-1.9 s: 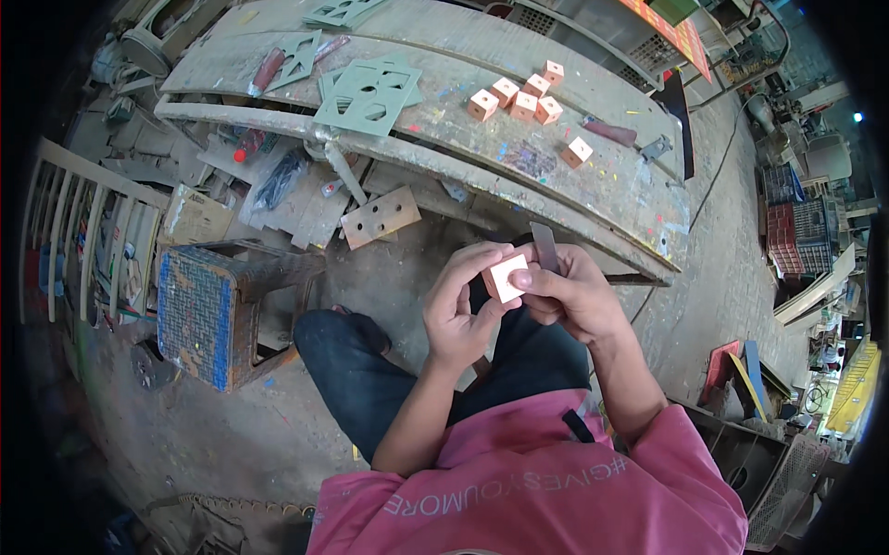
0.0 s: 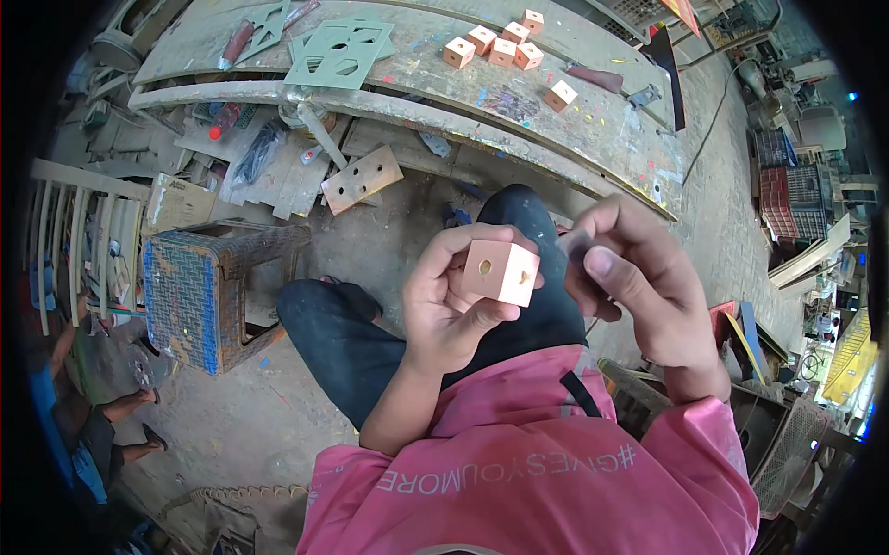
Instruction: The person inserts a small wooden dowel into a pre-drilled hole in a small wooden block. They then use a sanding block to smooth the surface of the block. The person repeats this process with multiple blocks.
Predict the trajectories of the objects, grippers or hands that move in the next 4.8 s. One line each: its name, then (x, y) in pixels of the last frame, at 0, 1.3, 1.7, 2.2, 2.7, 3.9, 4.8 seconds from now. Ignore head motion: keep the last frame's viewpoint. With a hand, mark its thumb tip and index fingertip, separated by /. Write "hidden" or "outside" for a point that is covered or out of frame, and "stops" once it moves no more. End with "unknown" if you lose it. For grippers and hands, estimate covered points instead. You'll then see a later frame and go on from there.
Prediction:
small peach wooden cube with holes: (500, 272) (506, 268) (505, 273) (501, 283) (498, 243) (529, 261) (523, 278)
folded dark brown sandpaper: (578, 247) (589, 246) (548, 265) (554, 282) (628, 111) (583, 262) (573, 268)
left hand: (517, 315)/(498, 228) (523, 310)/(497, 228) (524, 309)/(493, 232) (526, 319)/(490, 238) (501, 268)/(490, 228) (514, 280)/(522, 226) (548, 313)/(511, 269)
right hand: (579, 259)/(565, 266) (589, 261)/(589, 258) (577, 279)/(585, 261) (565, 272)/(577, 306) (594, 126)/(616, 120) (597, 274)/(600, 259) (585, 265)/(606, 309)

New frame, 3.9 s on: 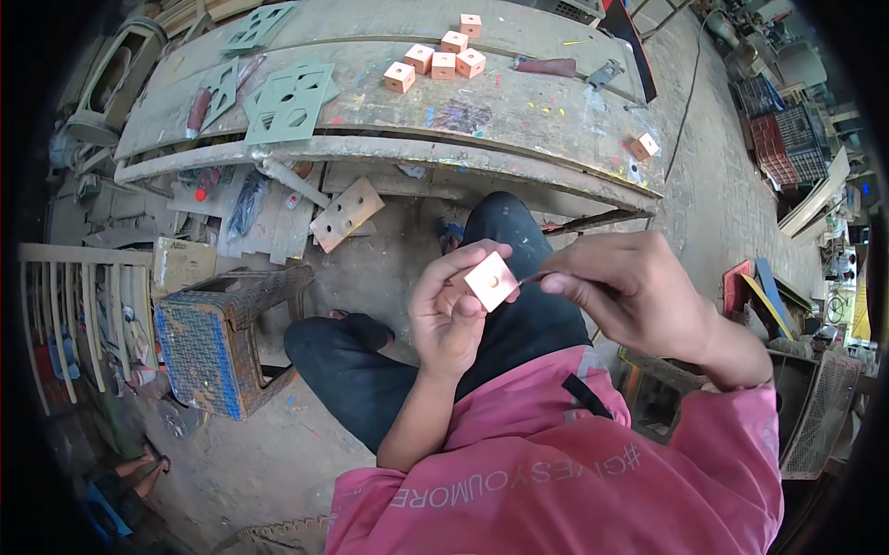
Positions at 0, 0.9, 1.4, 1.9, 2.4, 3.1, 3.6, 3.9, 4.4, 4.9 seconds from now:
small peach wooden cube with holes: (489, 282) (482, 301) (480, 302) (481, 311) (493, 316) (498, 321) (496, 326) (496, 320) (482, 321) (487, 328)
folded dark brown sandpaper: (539, 276) (526, 286) (569, 260) (519, 299) (514, 310) (548, 263) (541, 267) (543, 266) (551, 281) (512, 317)
left hand: (469, 307)/(474, 248) (511, 334)/(462, 297) (485, 333)/(454, 271) (422, 275)/(495, 297) (468, 284)/(501, 308) (446, 280)/(513, 304) (445, 285)/(515, 300) (440, 292)/(511, 303) (422, 284)/(508, 299) (450, 282)/(501, 319)
right hand: (556, 286)/(558, 269) (538, 280)/(569, 321) (534, 315)/(541, 278) (541, 307)/(535, 294) (561, 323)/(539, 304) (515, 319)/(522, 277) (498, 329)/(509, 261) (495, 316)/(509, 250) (509, 332)/(510, 274) (528, 326)/(526, 307)

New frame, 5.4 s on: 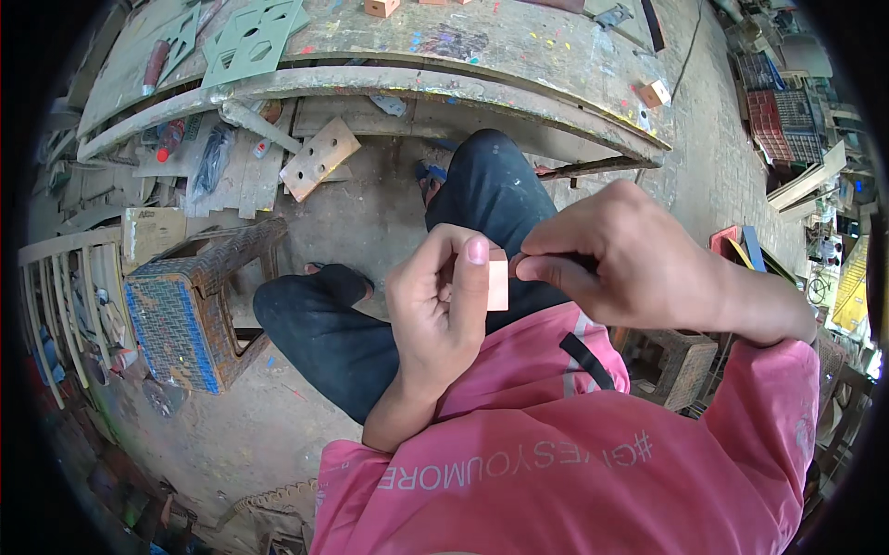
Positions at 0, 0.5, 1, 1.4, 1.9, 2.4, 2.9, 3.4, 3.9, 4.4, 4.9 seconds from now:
small peach wooden cube with holes: (493, 279) (480, 235) (498, 246) (479, 227) (486, 244) (486, 248) (516, 265) (508, 267) (493, 293) stops
folded dark brown sandpaper: (517, 264) (611, 207) (600, 218) (551, 243) (519, 233) (514, 236) (542, 244) (578, 253) (539, 277) (541, 274) (548, 284)
left hand: (475, 239)/(491, 263) (439, 231)/(478, 210) (479, 261)/(468, 224) (441, 243)/(462, 177) (469, 270)/(482, 189) (518, 277)/(480, 203) (527, 257)/(522, 245) (526, 308)/(468, 237) (458, 308)/(510, 256) (547, 337)/(498, 248) (530, 346)/(480, 247)
right hand: (541, 266)/(535, 257) (591, 226)/(585, 236) (602, 232)/(578, 247) (565, 252)/(552, 252) (549, 247)/(559, 230) (557, 252)/(557, 234) (549, 256)/(575, 272) (585, 269)/(602, 271) (581, 286)/(583, 271) (573, 285)/(587, 278) (568, 273)/(602, 317)

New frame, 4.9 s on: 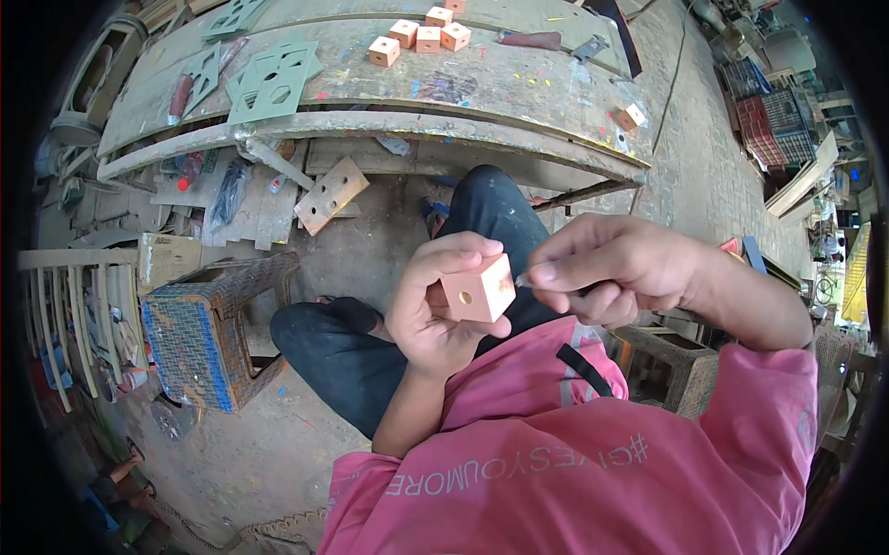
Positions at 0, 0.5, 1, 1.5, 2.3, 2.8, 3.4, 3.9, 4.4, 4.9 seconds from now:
small peach wooden cube with holes: (479, 289) (492, 294) (473, 281) (484, 303) (480, 304) (475, 300) (470, 315) (485, 320) (481, 312) (490, 312)
folded dark brown sandpaper: (525, 280) (536, 252) (523, 260) (515, 290) (505, 289) (530, 267) (500, 300) (516, 318) (540, 232) (533, 304)
left hand: (514, 334)/(469, 254) (437, 290)/(476, 262) (443, 286)/(484, 241) (454, 275)/(494, 282) (466, 276)/(490, 280) (439, 272)/(486, 277) (454, 292)/(479, 284) (482, 325)/(493, 275) (421, 291)/(499, 277) (438, 264)/(503, 294)
right hand: (540, 269)/(574, 306) (513, 329)/(505, 253) (539, 270)/(535, 265) (542, 295)/(549, 286) (536, 293)/(541, 289) (546, 278)/(561, 283) (534, 307)/(543, 297) (528, 317)/(567, 343) (500, 299)/(520, 240) (530, 317)/(527, 291)

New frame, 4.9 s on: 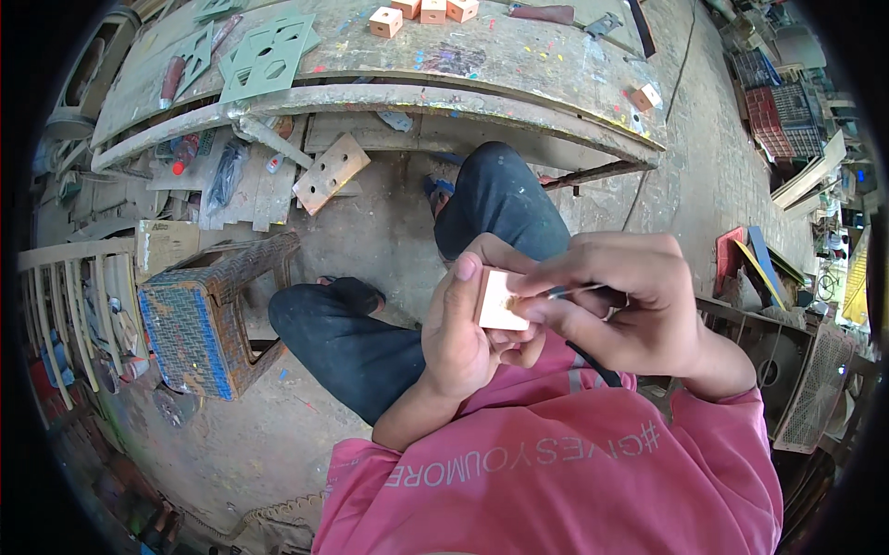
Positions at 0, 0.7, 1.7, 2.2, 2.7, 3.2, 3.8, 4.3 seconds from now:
small peach wooden cube with holes: (503, 300) (498, 259) (523, 294) (534, 297) (528, 294) (527, 294) (518, 283) (529, 291)
folded dark brown sandpaper: (553, 293) (555, 211) (561, 287) (569, 292) (563, 292) (562, 290) (563, 263) (590, 195)
left hand: (446, 246)/(517, 280) (455, 224)/(521, 243) (518, 333)/(529, 243) (506, 315)/(549, 245) (523, 322)/(536, 243) (528, 319)/(534, 248) (548, 317)/(513, 242) (535, 338)/(519, 243)
right hand: (548, 307)/(547, 279) (548, 228)/(548, 218) (580, 300)/(575, 276) (597, 301)/(584, 279) (595, 302)/(594, 280) (591, 303)/(590, 278) (593, 277)/(589, 275) (546, 257)/(558, 209)

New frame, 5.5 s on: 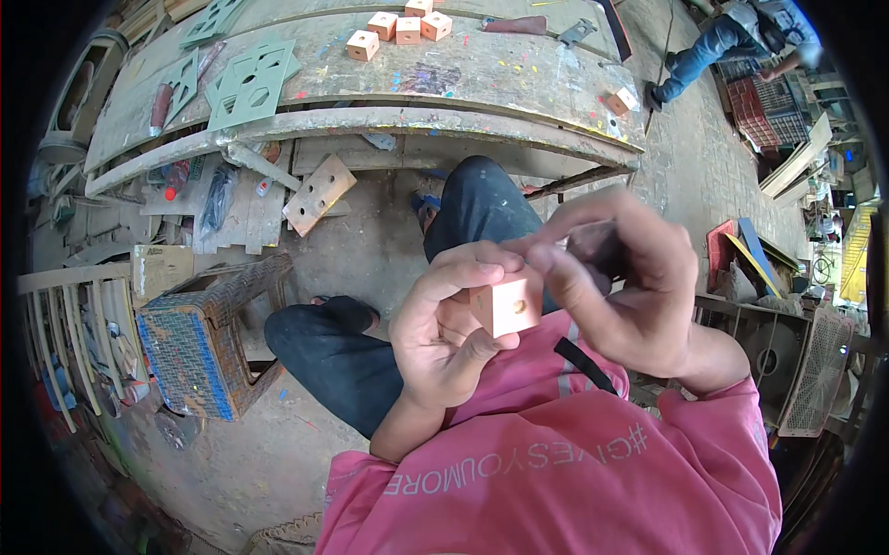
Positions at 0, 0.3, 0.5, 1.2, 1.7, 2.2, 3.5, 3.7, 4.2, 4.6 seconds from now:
small peach wooden cube with holes: (507, 302) (503, 299) (499, 297) (508, 309) (498, 309) (501, 311) (501, 309) (503, 303) (506, 294) (491, 288)
folded dark brown sandpaper: (592, 244) (570, 259) (564, 290) (559, 235) (529, 290) (524, 297) (531, 301) (545, 297) (605, 182) (612, 191)
left hand: (518, 348)/(482, 266) (505, 340)/(476, 262) (508, 345)/(476, 263) (500, 326)/(496, 261) (474, 311)/(497, 265) (504, 321)/(497, 276) (511, 353)/(483, 262) (512, 342)/(487, 260) (501, 327)/(486, 249) (480, 316)/(470, 237)
right hand: (550, 267)/(551, 237) (577, 271)/(570, 247) (570, 296)/(567, 277) (549, 252)/(543, 230) (561, 300)/(554, 271) (578, 300)/(557, 277) (563, 308)/(555, 283) (560, 320)/(558, 282) (536, 209)/(560, 146) (566, 216)/(571, 183)

